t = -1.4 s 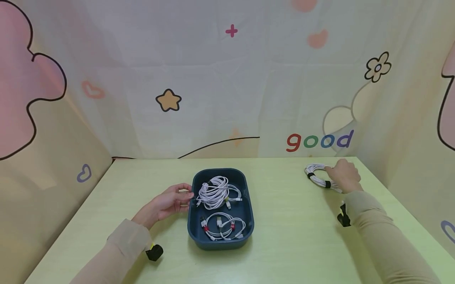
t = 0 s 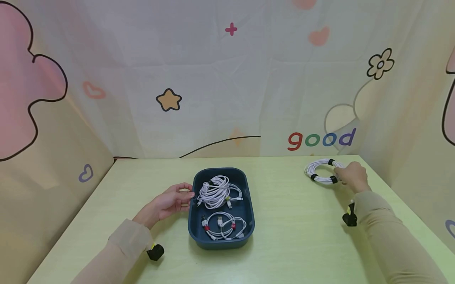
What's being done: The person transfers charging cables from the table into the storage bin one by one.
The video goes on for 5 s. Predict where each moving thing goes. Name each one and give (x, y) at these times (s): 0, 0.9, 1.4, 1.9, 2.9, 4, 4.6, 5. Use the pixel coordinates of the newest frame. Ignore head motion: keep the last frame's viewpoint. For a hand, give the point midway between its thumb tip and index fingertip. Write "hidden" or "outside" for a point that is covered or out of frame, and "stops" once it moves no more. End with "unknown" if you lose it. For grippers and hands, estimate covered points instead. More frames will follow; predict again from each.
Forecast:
coiled white cable with black straps: (325, 172) (320, 173) (313, 169) (307, 167) (293, 166) (274, 165) (262, 168) (255, 170)
right hand: (334, 171) (327, 171) (321, 169) (315, 167) (303, 164) (284, 161) (274, 162) (267, 165)

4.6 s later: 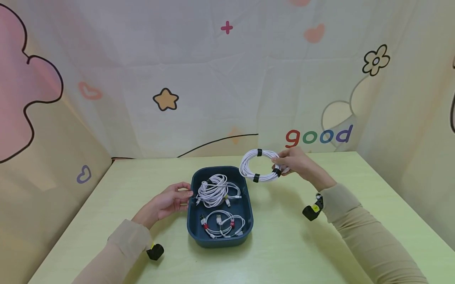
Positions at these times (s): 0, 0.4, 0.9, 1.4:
coiled white cable with black straps: (260, 166) (252, 168) (242, 176) hidden
right hand: (272, 160) (265, 163) (254, 168) unknown

